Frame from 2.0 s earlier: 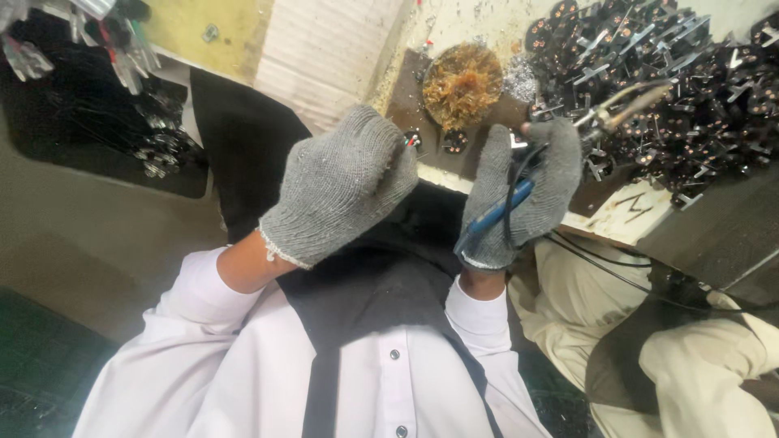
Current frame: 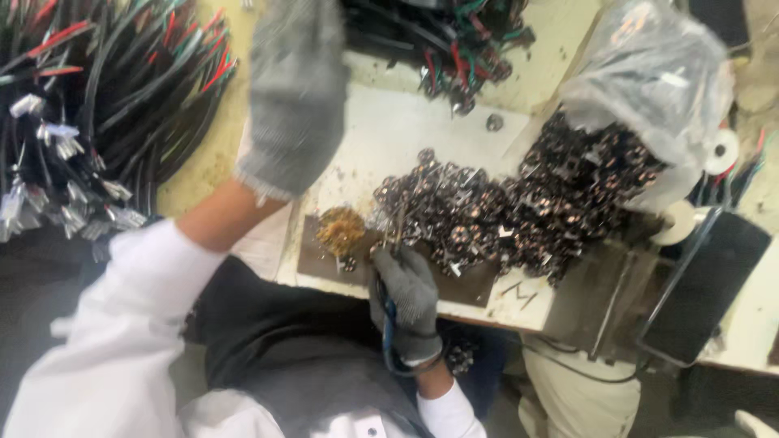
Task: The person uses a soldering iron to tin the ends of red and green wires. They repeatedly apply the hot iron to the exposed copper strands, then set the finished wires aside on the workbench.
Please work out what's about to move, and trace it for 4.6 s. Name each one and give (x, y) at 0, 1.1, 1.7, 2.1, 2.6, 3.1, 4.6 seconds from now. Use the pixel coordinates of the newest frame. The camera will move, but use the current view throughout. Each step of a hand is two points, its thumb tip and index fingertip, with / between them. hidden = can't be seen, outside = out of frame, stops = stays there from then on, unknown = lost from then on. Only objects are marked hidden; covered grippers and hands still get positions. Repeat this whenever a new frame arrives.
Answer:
blue-handled soldering iron: (392, 277) (425, 305) (432, 306) (451, 298) (433, 295) (416, 306) (428, 331)
black cable with red and green wires: hidden hidden (359, 305) (356, 309) (358, 303) (361, 311) (339, 274)
left hand: (298, 58)/outside (78, 168)/(65, 150) (327, 328)/(342, 317) (333, 319)/(342, 309) (340, 311)/(346, 308) (356, 302)/(364, 304) (339, 282)/(327, 272)
right hand: (377, 267)/(375, 250) (402, 291)/(400, 289) (386, 304)/(405, 283) (421, 295)/(447, 284) (390, 306)/(422, 281) (379, 309)/(413, 283) (417, 319)/(425, 299)

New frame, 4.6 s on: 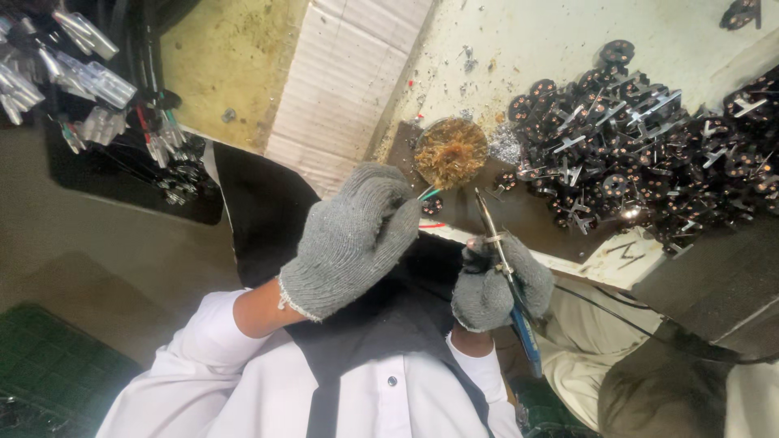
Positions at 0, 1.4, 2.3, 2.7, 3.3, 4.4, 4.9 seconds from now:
blue-handled soldering iron: (508, 277) (490, 289) (484, 292) stops
black cable with red and green wires: (421, 201) (422, 214) (425, 218) stops
left hand: (420, 212)/(405, 195) (421, 225)/(410, 207) (423, 228)/(413, 211) (426, 227)/(410, 217) stops
right hand: (503, 265)/(504, 236) (472, 259)/(472, 251) (470, 261)/(474, 254) (465, 261)/(470, 250) (472, 258)/(471, 251) (463, 265)/(466, 251) (463, 267)/(468, 249)

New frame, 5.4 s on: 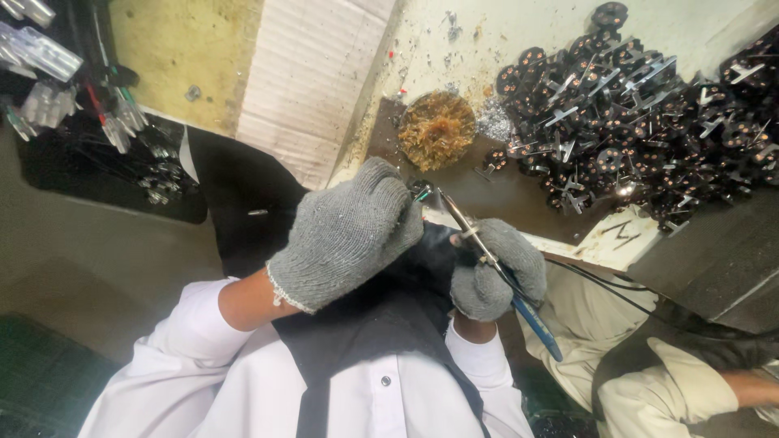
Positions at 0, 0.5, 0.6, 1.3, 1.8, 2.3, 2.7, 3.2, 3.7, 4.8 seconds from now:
blue-handled soldering iron: (499, 270) (497, 256) (502, 253) (557, 261) (512, 237) (490, 250) (489, 251) (488, 242) (513, 224) (457, 220)
black cable with red and green wires: (417, 198) (417, 196) (418, 196) (416, 195) (418, 195) (418, 224) (427, 241) (433, 230) (408, 148) (405, 194)
round black connector with copper contacts: (421, 191) (421, 191) (421, 191) (421, 191) (421, 191) (423, 196) (435, 216) (444, 205) (423, 180) (412, 183)
left hand: (417, 208)/(397, 202) (417, 207)/(396, 202) (417, 208)/(397, 202) (417, 207)/(396, 201) (417, 206)/(400, 198) (413, 243)/(415, 216) (417, 247)/(412, 236) (423, 249)/(421, 226) (410, 172)/(387, 165) (393, 210)/(391, 197)
right hand: (480, 260)/(483, 233) (484, 239)/(491, 216) (495, 246)/(501, 222) (529, 255)/(504, 197) (493, 259)/(472, 199) (448, 228)/(466, 231) (425, 241)/(474, 234) (446, 232)/(488, 235) (471, 202)/(498, 208) (408, 204)/(421, 201)

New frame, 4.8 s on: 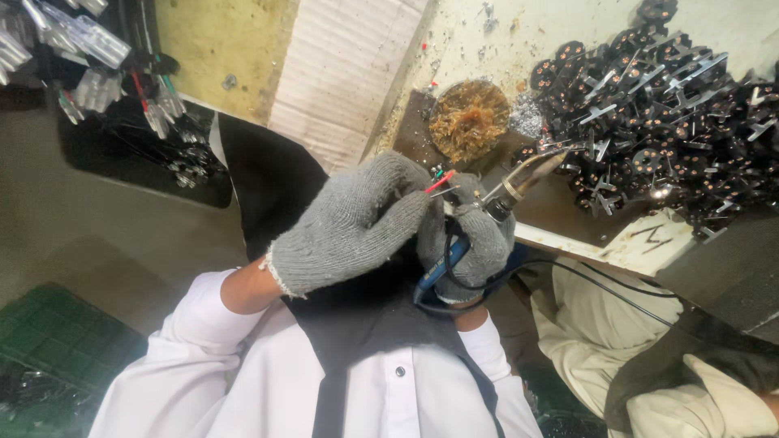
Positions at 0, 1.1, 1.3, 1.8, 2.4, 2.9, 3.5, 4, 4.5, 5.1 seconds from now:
blue-handled soldering iron: (482, 215) (489, 223) (489, 222) (525, 272) (509, 273) (500, 273) (503, 273) (504, 273) (509, 271) (490, 275)
left hand: (418, 203)/(416, 190) (425, 213)/(408, 195) (430, 217)/(408, 195) (428, 207)/(413, 193) (427, 212)/(413, 198) (432, 216)/(418, 199) (434, 220)/(416, 202) stops
right hand: (432, 197)/(446, 195) (439, 202)/(460, 185) (438, 201)/(460, 180) (508, 256)/(512, 224) (488, 261)/(493, 236) (484, 248)/(488, 235) (485, 249)/(482, 232) (486, 249)/(485, 233) (486, 262)/(495, 236) (475, 253)/(478, 235)

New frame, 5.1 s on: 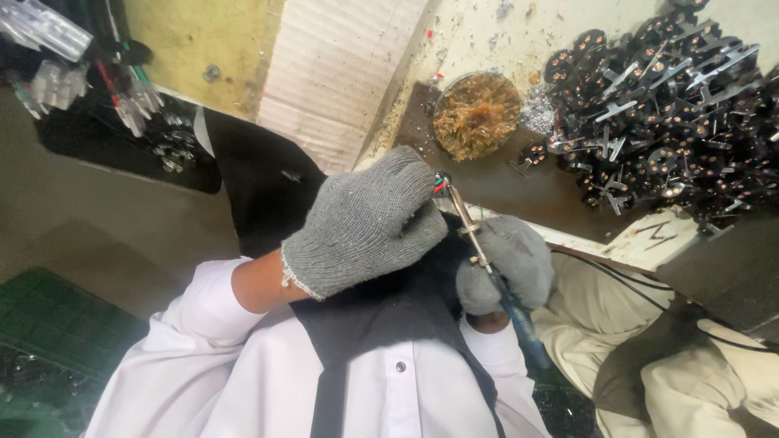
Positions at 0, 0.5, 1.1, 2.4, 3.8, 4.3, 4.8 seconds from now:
blue-handled soldering iron: (492, 273) (493, 272) (585, 248) (541, 218) (515, 197) (542, 232) (543, 222)
black cable with red and green wires: (436, 187) (434, 188) (435, 186) (413, 173) hidden hidden hidden
round black connector with copper contacts: (442, 180) (441, 179) (445, 175) (421, 165) hidden hidden hidden
left hand: (440, 216)/(422, 197) (439, 212)/(422, 197) (438, 201)/(431, 183) (415, 191)/(394, 178) unknown
right hand: (477, 249)/(479, 230) (482, 250)/(481, 230) (553, 218)/(548, 213) (511, 187)/(533, 176) (504, 157)/(523, 143) (519, 204)/(539, 193) (513, 210)/(548, 190)

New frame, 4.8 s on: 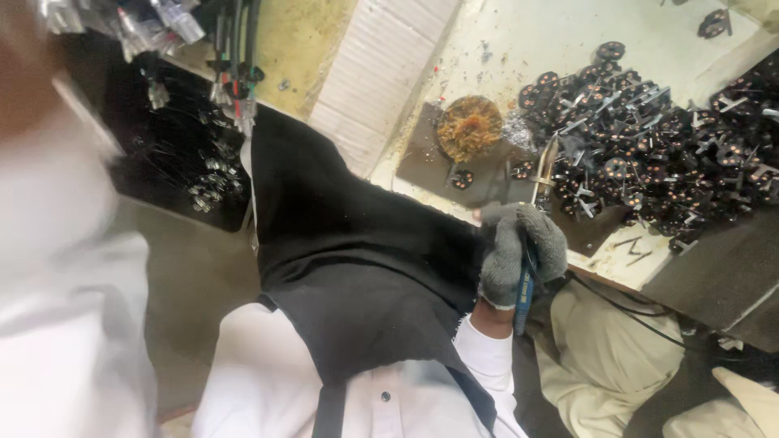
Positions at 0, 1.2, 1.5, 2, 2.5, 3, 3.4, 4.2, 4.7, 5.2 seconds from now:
blue-handled soldering iron: (532, 234) (521, 241) (524, 239) (490, 278) (520, 239) (510, 226) (523, 252) (495, 277) (504, 275) (509, 275)
black cable with red and green wires: hidden (467, 228) (450, 229) (446, 217) (452, 246) (449, 158) (441, 194) (442, 203) stops
left hand: (379, 59)/(380, 64) (445, 235)/(450, 221) (450, 248)/(439, 241) (442, 213)/(444, 209) (452, 245)/(451, 232) (446, 163)/(440, 157) (437, 202)/(430, 187) (438, 212)/(432, 197) (446, 205)/(438, 191) (442, 214)/(434, 200)
right hand: (507, 225)/(534, 206) (469, 238)/(524, 220) (468, 232)/(512, 212) (450, 269)/(483, 244) (464, 239)/(525, 223) (473, 199)/(485, 199) (511, 242)/(524, 221) (484, 255)/(488, 250) (487, 258)/(488, 249) (488, 261)/(494, 246)

